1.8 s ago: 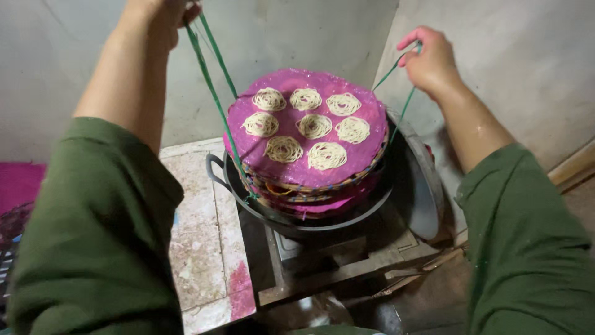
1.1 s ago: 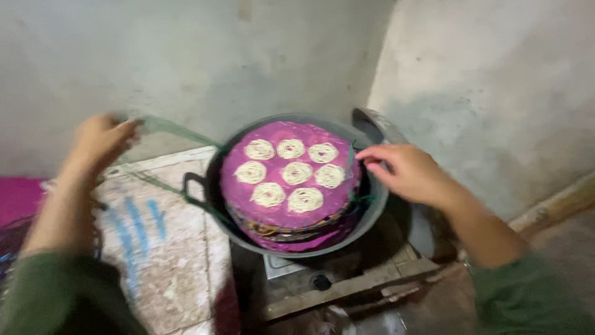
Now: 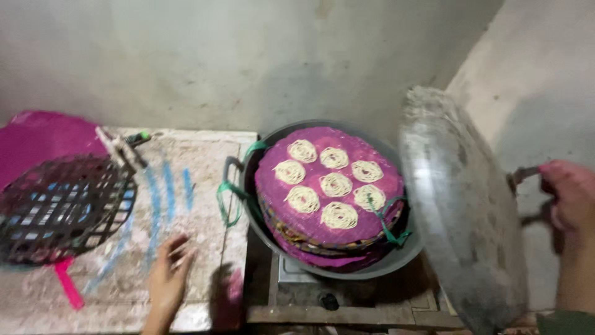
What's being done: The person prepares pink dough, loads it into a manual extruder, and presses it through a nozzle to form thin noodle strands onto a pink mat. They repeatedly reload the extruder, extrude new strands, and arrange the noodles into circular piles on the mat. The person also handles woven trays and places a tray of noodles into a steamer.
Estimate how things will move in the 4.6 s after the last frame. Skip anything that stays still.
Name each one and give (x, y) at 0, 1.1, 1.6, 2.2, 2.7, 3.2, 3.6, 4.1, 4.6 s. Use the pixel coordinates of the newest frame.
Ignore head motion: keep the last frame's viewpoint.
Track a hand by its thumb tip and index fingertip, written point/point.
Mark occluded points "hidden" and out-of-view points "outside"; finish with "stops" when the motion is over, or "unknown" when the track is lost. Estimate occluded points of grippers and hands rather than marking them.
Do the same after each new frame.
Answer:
large domed metal lid: (463, 207) (346, 185) (350, 186) (352, 151) (352, 151) (352, 151) (352, 151) hidden hidden
pink plastic spatula: (68, 282) (68, 282) (68, 282) (68, 282) (68, 282) (111, 260) (145, 247) stops
dark round woven tray: (63, 208) (63, 208) (63, 208) (63, 208) (63, 208) (63, 208) (63, 208) (76, 203) (81, 201)
left hand: (191, 253)/(181, 238) (288, 227)/(251, 212) (293, 224)/(259, 207) (187, 310)/(161, 294) outside outside (5, 305)/outside outside outside
right hand: (543, 162)/(541, 181) (325, 134)/(343, 132) (331, 135)/(350, 133) (302, 218)/(307, 211) (91, 307)/(93, 296) (128, 271)/(135, 256) (84, 241)/(90, 237) (94, 220)/(96, 220) (97, 224)/(102, 222)

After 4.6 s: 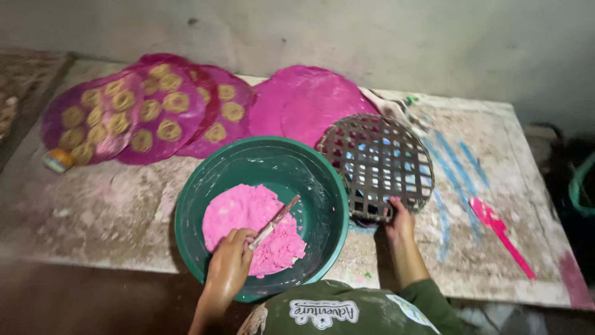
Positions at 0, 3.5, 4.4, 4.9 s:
long metal knife: (271, 224) hidden (264, 244) (264, 244)
dark round woven tray: (376, 167) hidden hidden (492, 141)
light round bamboo tray: hidden outside (547, 187) (464, 212)
small blue square bowl: (374, 177) hidden (399, 175) (433, 208)
left hand: (247, 248)/(254, 234) outside (397, 192)/(363, 177) (381, 194)/(376, 185)
right hand: (392, 192)/(393, 190) (300, 136)/(309, 135) outside (526, 253)/(543, 238)

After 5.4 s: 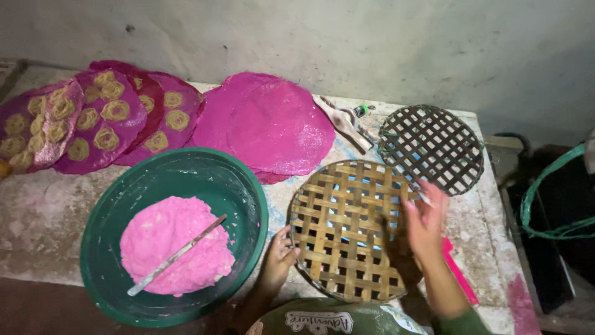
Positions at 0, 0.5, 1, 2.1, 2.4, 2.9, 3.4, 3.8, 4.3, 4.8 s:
light round bamboo tray: (353, 230) (353, 293) stops
round pink mesh mat: (277, 126) (273, 125) (356, 216) (362, 229) stops
manual noodle extruder: (345, 124) (345, 124) (345, 124) (358, 124) (356, 242) (341, 243) (343, 242) (349, 229) (370, 218) (399, 221)
left hand: (298, 250)/(289, 227) (295, 256)/(293, 236) (281, 238)/(289, 234) (299, 283)/(297, 253) (281, 189)/(315, 177) (270, 195)/(287, 208) (272, 196)/(289, 208) (282, 188)/(312, 195) (305, 249)/(305, 227) (311, 264)/(317, 242)
right hand: (403, 204)/(416, 188) (316, 120)/(311, 123) (420, 236)/(416, 212) (373, 149)/(366, 162) (398, 246)/(384, 275) (369, 249)/(377, 265) (371, 245)/(377, 262) (375, 238)/(389, 253) (391, 233)/(392, 246) (424, 247)/(400, 253)

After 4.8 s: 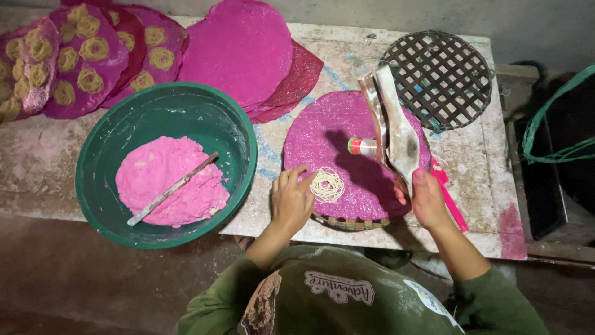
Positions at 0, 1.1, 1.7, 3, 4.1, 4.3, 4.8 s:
long metal knife: (174, 188) (174, 188) (174, 188) (174, 188) (192, 174) (195, 155) (187, 182)
manual noodle extruder: (395, 141) (408, 153) (240, 242) (95, 144) (90, 149) (94, 148) (95, 146)
left hand: (308, 193)/(313, 173) (311, 179)/(316, 167) (256, 236)/(269, 218) (130, 151)/(108, 135) (115, 151)/(95, 138) (118, 152)/(96, 137) (119, 148)/(99, 136)
right hand: (420, 170)/(397, 179) (429, 180)/(401, 186) (297, 238)/(285, 192) (121, 160)/(116, 142) (212, 178)/(200, 184) (220, 168)/(209, 156) (200, 192)/(195, 179)

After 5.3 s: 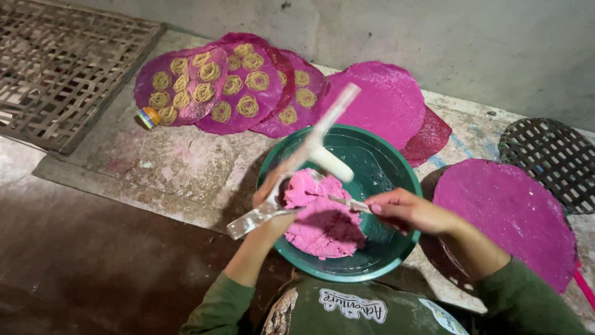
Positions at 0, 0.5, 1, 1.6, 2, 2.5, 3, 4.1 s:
long metal knife: (363, 207) (351, 189) (369, 178) (374, 173) (356, 182) (327, 201) (340, 197) (363, 176)
manual noodle extruder: (286, 184) (293, 180) (293, 178) (293, 170) (314, 177) (289, 151) (288, 156) (290, 176)
scoop of pink dough: (307, 188) (295, 185) (297, 185) (302, 179) (323, 184) (291, 158) (289, 164) (289, 182)
left hand: (303, 192)/(286, 164) (309, 198)/(304, 178) (308, 191)/(298, 161) (304, 187)/(301, 165) (317, 185)/(316, 160) (291, 161)/(277, 133) (296, 164)/(275, 134) (302, 188)/(300, 160)
right hand: (374, 209)/(359, 212) (372, 199)/(352, 185) (388, 192)/(376, 180) (383, 188)/(365, 179) (353, 191)/(344, 186) (345, 214)/(333, 192) (351, 203)/(340, 187) (380, 191)/(369, 181)

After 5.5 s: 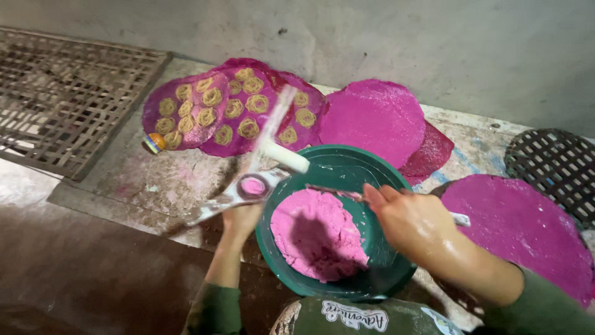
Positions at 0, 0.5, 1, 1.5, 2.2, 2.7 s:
long metal knife: (372, 200) (316, 239) stops
light round bamboo tray: (484, 306) (484, 306) (484, 306) (484, 306) (491, 328) (560, 324)
round pink mesh mat: (518, 240) (518, 240) (518, 240) (518, 240) (498, 251) (569, 252)
manual noodle extruder: (257, 180) (428, 226) (512, 302) (568, 258) outside (583, 295)
scoop of pink dough: (253, 186) (389, 233) hidden hidden hidden hidden
left hand: (269, 189)/(263, 177) (405, 260)/(408, 237) (503, 310)/(498, 281) (507, 258)/(506, 226) (438, 260)/(418, 238) (516, 238)/(538, 213)
right hand: (373, 221)/(361, 198) (517, 198)/(471, 152) (569, 334)/(578, 322) outside/(550, 262) outside/(576, 303) outside/(562, 321)

